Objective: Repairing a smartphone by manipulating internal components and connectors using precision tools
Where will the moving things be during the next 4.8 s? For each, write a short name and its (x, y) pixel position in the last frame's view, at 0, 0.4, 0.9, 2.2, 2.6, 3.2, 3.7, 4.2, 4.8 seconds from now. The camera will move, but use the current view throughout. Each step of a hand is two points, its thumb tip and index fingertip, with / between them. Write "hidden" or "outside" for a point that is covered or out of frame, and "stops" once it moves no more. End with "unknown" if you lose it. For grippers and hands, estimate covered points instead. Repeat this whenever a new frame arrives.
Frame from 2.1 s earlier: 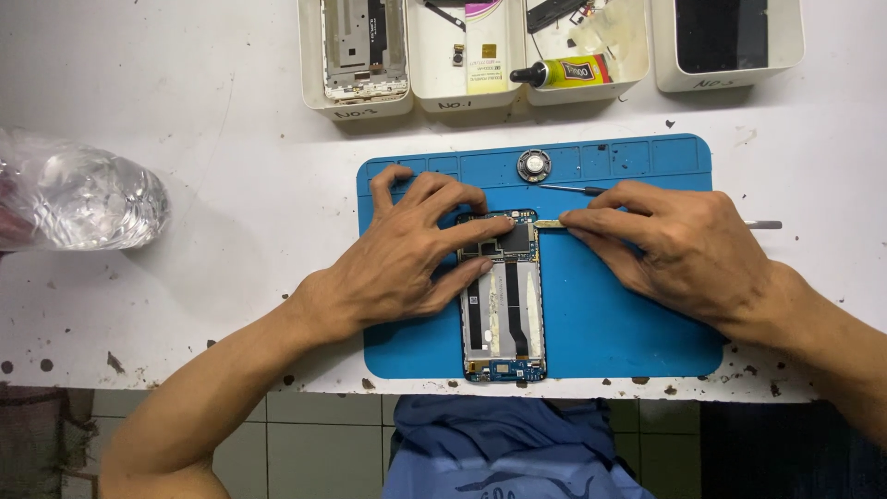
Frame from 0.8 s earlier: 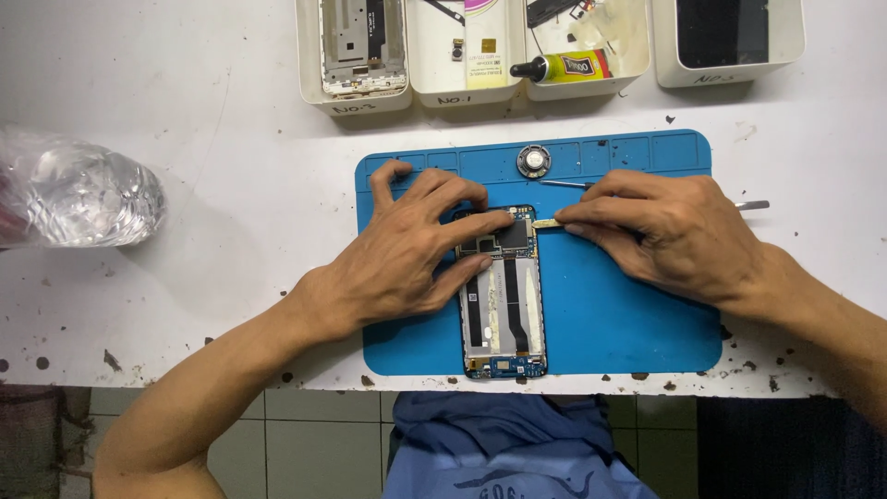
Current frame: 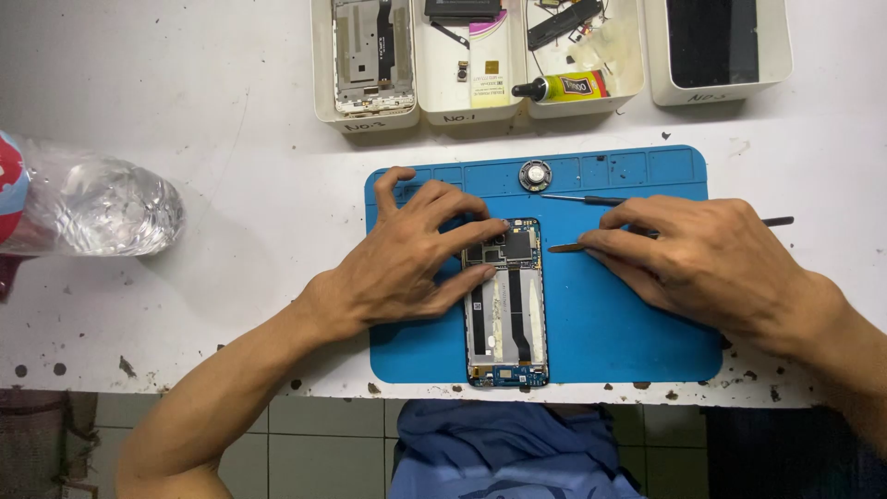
flat metal pry tool: (668, 236) (665, 245) (658, 246) hidden hidden (657, 276) stops
small black square shield cover: (517, 245) (517, 245) (517, 245) (517, 245) (524, 241) (515, 218) (484, 242) (488, 234) (490, 253)
left hand: (492, 274)/(504, 224) (476, 279)/(486, 215) (488, 268)/(486, 223) (444, 207)/(455, 208) (446, 211)/(454, 211) (471, 244)/(478, 207) (471, 239)/(486, 217) (476, 236)/(478, 210) (476, 263)/(492, 238)
right hand: (602, 260)/(582, 237) (598, 256)/(588, 235) (594, 253)/(586, 225) (532, 261)/(523, 222) (532, 256)/(540, 232) (536, 233)/(519, 193) (512, 250)/(503, 226) (518, 230)/(505, 215) (523, 232)/(517, 255)

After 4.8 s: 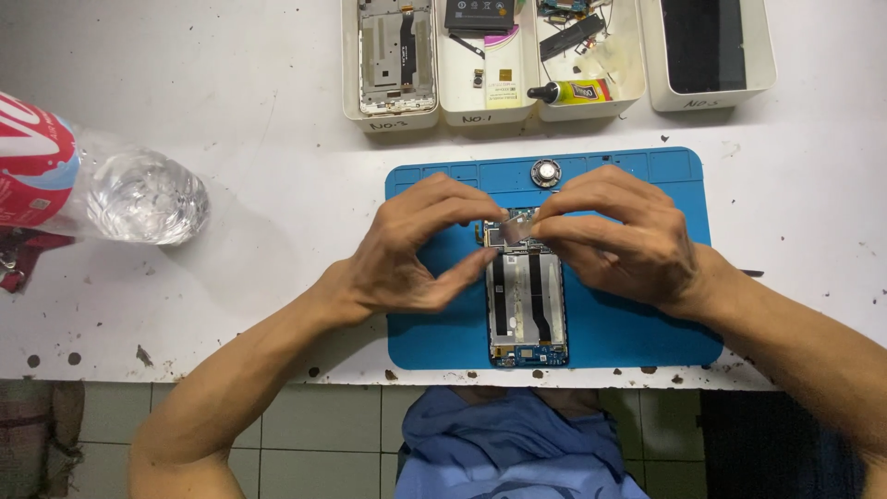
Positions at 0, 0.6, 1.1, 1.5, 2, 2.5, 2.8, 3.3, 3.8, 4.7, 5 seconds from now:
small black square shield cover: (514, 230) (420, 207) (424, 200) (425, 210) (426, 222) (413, 214) (405, 216) (403, 210) (389, 181) (409, 181) (408, 180)
left hand: (496, 247)/(514, 220) (410, 206)/(419, 200) (418, 195)/(423, 188) (403, 196)/(408, 194) (433, 234)/(420, 222) (410, 228)/(410, 198) (398, 217)/(406, 212) (412, 223)/(405, 213) (386, 184)/(386, 167) (411, 178)/(415, 148) (408, 177)/(410, 152)
right hand: (540, 218)/(534, 238) (598, 186)/(592, 162) (638, 185)/(633, 157) (604, 218)/(597, 193) (609, 211)/(598, 184) (611, 212)/(601, 183) (616, 211)/(603, 182) (620, 205)/(613, 175) stops

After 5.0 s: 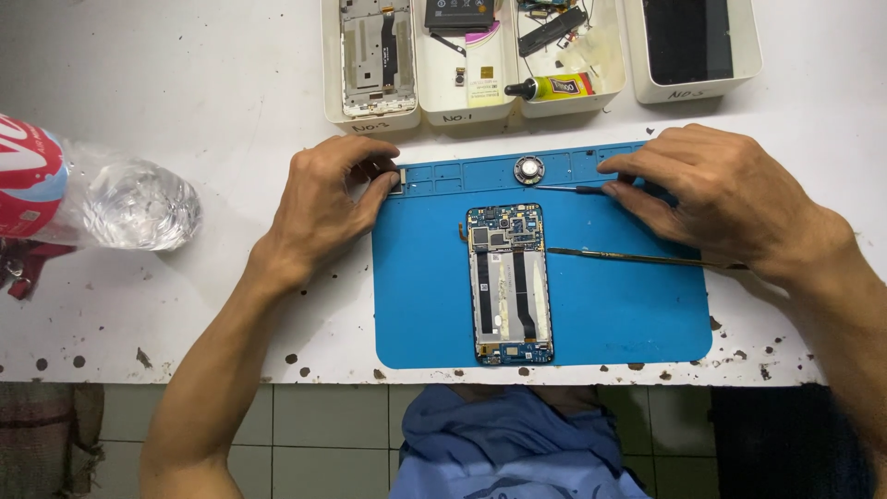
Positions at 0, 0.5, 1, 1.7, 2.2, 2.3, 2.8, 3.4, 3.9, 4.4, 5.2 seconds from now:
flat metal pry tool: (646, 259) (646, 259) (646, 259) (646, 259) (646, 259) (646, 259) (646, 259) (646, 252) (650, 232) (642, 243) (637, 242)
left hand: (395, 178)/(396, 152) (385, 176)/(392, 149) (363, 178)/(381, 149) (366, 177)/(383, 151) (370, 178)/(386, 155) (370, 178)/(387, 155) (384, 179)/(391, 163) (492, 262)/(485, 211) (488, 250)/(487, 216) (471, 252)/(471, 241) (443, 189)/(436, 186)
right hand: (611, 198)/(605, 168) (611, 201)/(604, 171) (494, 226)/(481, 197) (421, 178)/(398, 186) (424, 179)/(398, 190) (428, 178)/(402, 189) (587, 196)/(566, 163) (585, 259)/(575, 246) (582, 244)/(582, 222) (588, 241)/(571, 218) (579, 238)/(566, 216)

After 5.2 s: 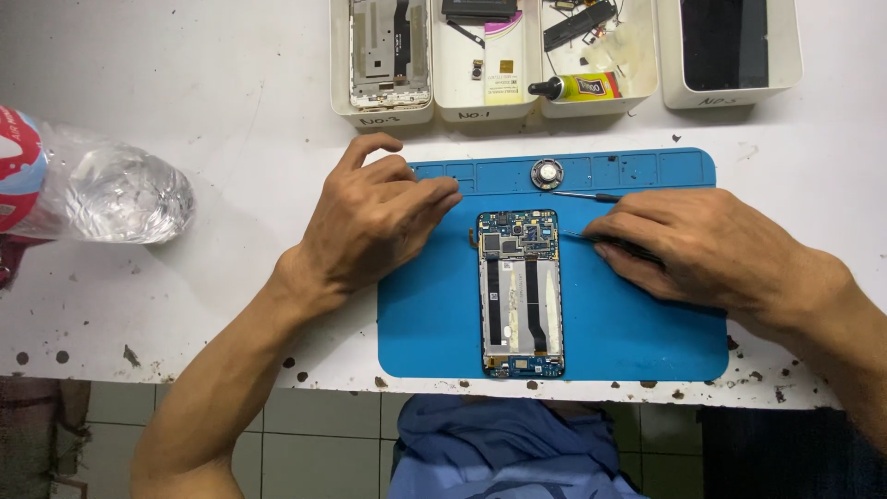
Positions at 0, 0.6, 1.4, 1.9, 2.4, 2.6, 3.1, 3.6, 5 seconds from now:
left hand: (458, 194)/(450, 191) (453, 187)/(451, 179) (500, 264)/(495, 206) (500, 261)/(492, 212) (486, 236)/(490, 210) (472, 221)/(482, 206) (496, 258)/(506, 224) (513, 296)/(528, 258) (494, 265)/(497, 206)

